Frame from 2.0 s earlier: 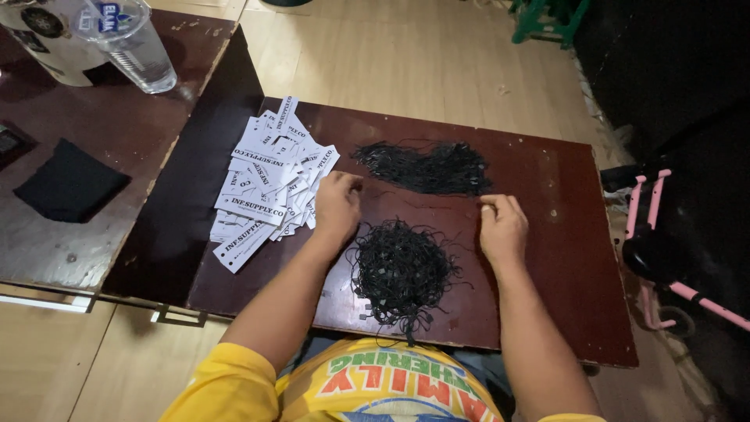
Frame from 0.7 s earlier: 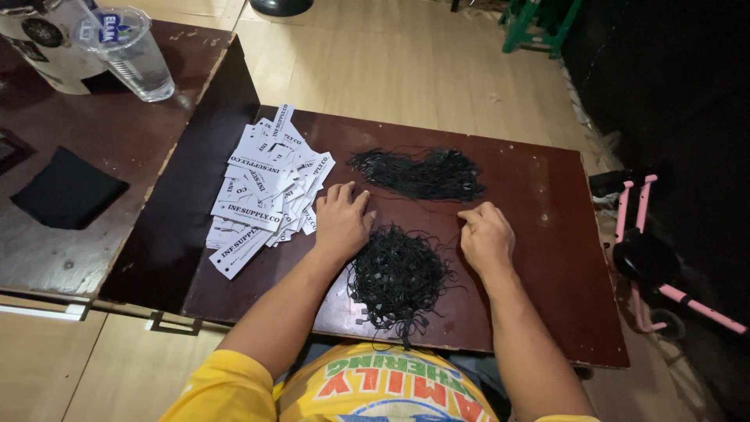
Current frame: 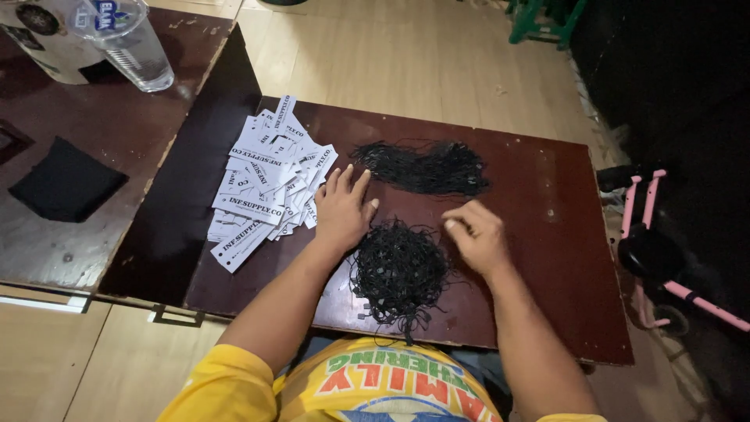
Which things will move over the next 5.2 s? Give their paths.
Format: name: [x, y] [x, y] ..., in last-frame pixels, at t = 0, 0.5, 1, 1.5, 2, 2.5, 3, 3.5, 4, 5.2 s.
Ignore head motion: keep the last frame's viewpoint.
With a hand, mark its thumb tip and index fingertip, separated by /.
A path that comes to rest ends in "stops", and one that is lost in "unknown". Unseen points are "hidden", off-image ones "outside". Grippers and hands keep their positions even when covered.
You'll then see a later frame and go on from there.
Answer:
thin black tag string: hidden hidden [430, 234] [431, 199] [420, 200] [418, 204] [419, 206] [420, 196] [421, 195] hidden
left hand: [376, 203]/[367, 174] [388, 207]/[396, 192] [428, 239]/[429, 231] [385, 196]/[382, 193] [374, 201]/[366, 198] [361, 205]/[359, 205] [366, 207]/[366, 200] [374, 204]/[369, 185] [376, 204]/[370, 181] [428, 245]/[434, 219]
right hand: [449, 223]/[443, 218] [433, 232]/[430, 235] [442, 222]/[441, 215] [484, 207]/[479, 202] [471, 216]/[465, 208] [480, 218]/[470, 213] [480, 217]/[470, 213] [478, 215]/[472, 211] [475, 217]/[473, 205] [430, 231]/[428, 226]

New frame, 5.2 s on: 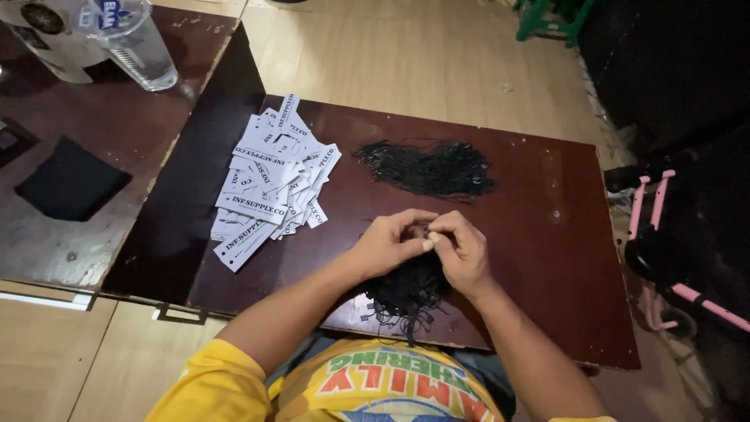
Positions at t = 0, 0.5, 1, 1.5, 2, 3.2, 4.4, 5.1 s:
thin black tag string: [425, 239] [435, 231] [428, 198] [424, 198] [424, 200] [425, 207] [428, 196] hidden
left hand: [430, 245]/[436, 219] [409, 246]/[406, 245] [380, 194]/[372, 197] [381, 194]/[369, 195] [381, 197]/[373, 193] [380, 205]/[379, 201] [381, 197]/[379, 171] [417, 206]/[408, 146]
right hand: [432, 231]/[430, 227] [462, 216]/[459, 213] [482, 208]/[483, 205] [472, 218]/[469, 211] [478, 218]/[471, 210] [483, 228]/[472, 218] [479, 212]/[482, 195] [451, 181]/[470, 144]

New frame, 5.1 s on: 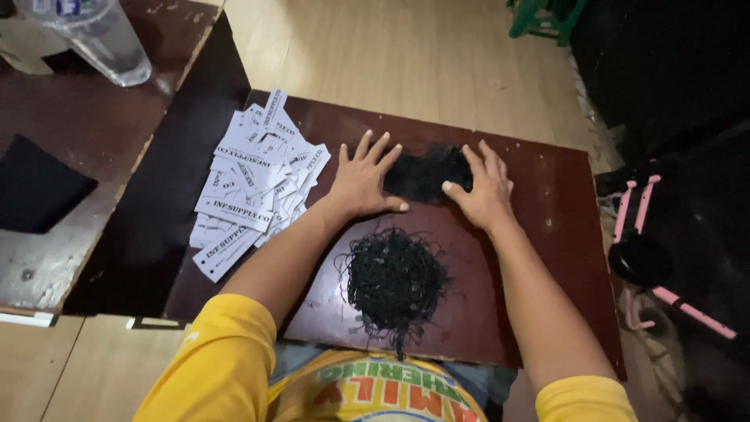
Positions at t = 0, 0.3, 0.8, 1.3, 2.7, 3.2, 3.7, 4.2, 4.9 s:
left hand: [408, 211]/[400, 148] [410, 198]/[406, 134] [403, 208]/[405, 142] [402, 202]/[398, 143] [394, 174]/[392, 147] [380, 201]/[375, 196] [401, 199]/[392, 197] [416, 239]/[412, 233] [401, 226]/[403, 226]
right hand: [444, 186]/[464, 148] [428, 170]/[438, 137] [437, 194]/[440, 155] [431, 221]/[430, 161] [446, 193]/[442, 163] [459, 194]/[469, 160] [417, 210]/[417, 196] [421, 222]/[423, 224] [441, 219]/[446, 221]

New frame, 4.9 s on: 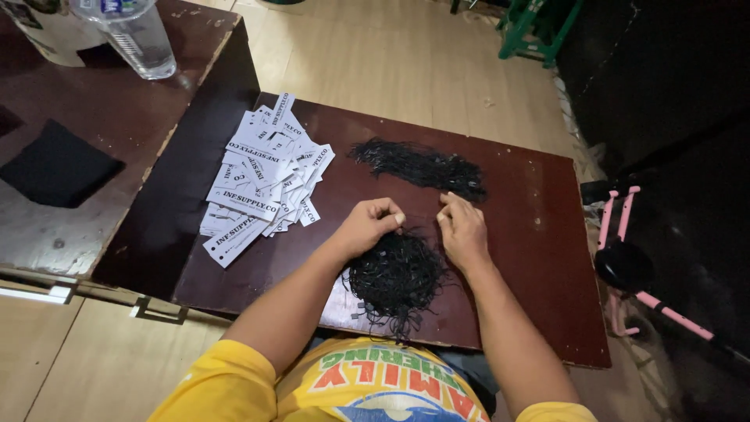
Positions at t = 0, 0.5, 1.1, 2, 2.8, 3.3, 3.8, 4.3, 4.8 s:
thin black tag string: [422, 219] [441, 219] [434, 214] [416, 195] [413, 201] [413, 201] [414, 205] [420, 205] [419, 198]
left hand: [403, 219]/[405, 219] [398, 225]/[395, 230] [406, 209]/[406, 210] [373, 191]/[363, 189] [383, 204]/[381, 191] [381, 203]/[379, 192] [381, 202]/[378, 191] [379, 202]/[377, 190] [375, 199]/[372, 184]
right hand: [439, 215]/[444, 217] [502, 200]/[498, 204] [478, 202]/[476, 196] [466, 209]/[466, 204] [446, 211]/[447, 196] [446, 210]/[455, 195] [448, 209]/[458, 193] [477, 219]/[466, 218] [471, 220]/[465, 207]

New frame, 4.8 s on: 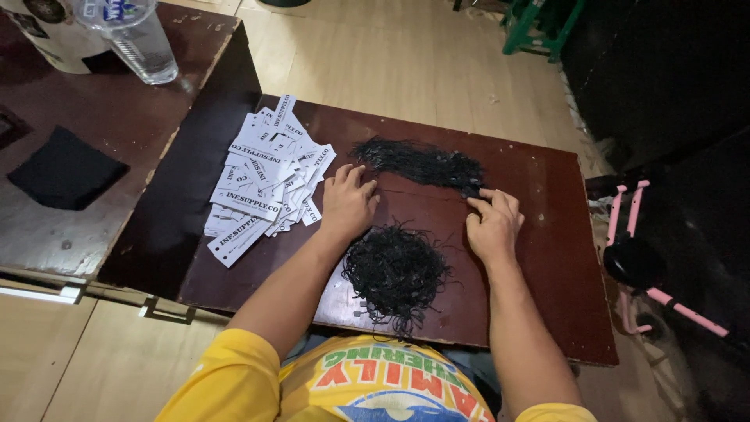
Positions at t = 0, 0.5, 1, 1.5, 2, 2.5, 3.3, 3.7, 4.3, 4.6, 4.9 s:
tangled pile of black strings: [395, 272] [395, 272] [395, 272] [394, 258] [397, 250] [393, 241] [392, 243] [393, 264] stops
left hand: [377, 198]/[374, 184] [391, 214]/[390, 192] [381, 196]/[385, 183] [404, 247]/[399, 223] [407, 273]/[422, 227] [398, 239]/[407, 215] [410, 242]/[409, 219] [447, 258]/[458, 238] unknown
right hand: [474, 218]/[469, 205] [456, 219]/[448, 205] [454, 216]/[449, 206] [446, 242]/[441, 236] [439, 236]/[439, 226] [444, 225]/[446, 223] [443, 244]/[444, 234] [450, 225]/[446, 225] [451, 231]/[451, 228] [445, 218]/[443, 213] [437, 218]/[432, 213]

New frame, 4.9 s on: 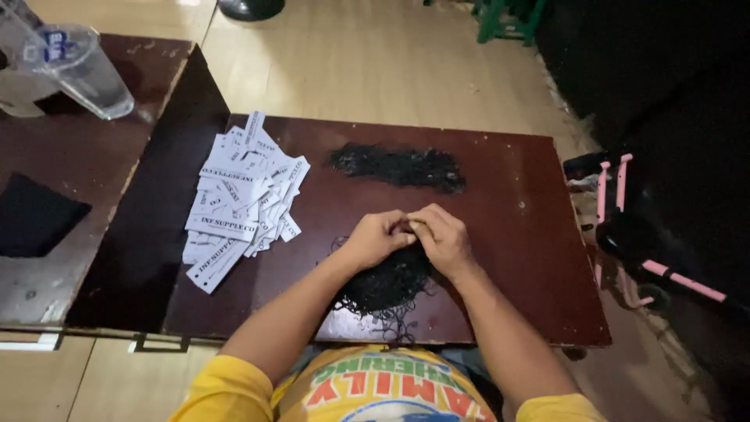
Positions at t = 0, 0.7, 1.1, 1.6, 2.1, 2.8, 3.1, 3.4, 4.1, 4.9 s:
thin black tag string: [408, 226] [401, 223] [396, 203] [391, 201] [395, 202] [395, 204] hidden hidden hidden hidden
left hand: [413, 241]/[411, 227] [352, 200]/[346, 199] [332, 193]/[336, 187] [346, 212]/[343, 207] [349, 210]/[345, 204] [379, 223]/[376, 211] [379, 221]/[374, 199] [392, 224]/[383, 201] [390, 233]/[379, 230] [385, 233]/[374, 228]
right hand: [414, 220]/[409, 215] [445, 205]/[445, 200] [458, 206]/[455, 199] [442, 213]/[440, 206] [446, 209]/[442, 206] [432, 215]/[422, 205] [417, 222]/[410, 206] [412, 226]/[407, 206] [412, 239]/[413, 235] [406, 244]/[406, 236]

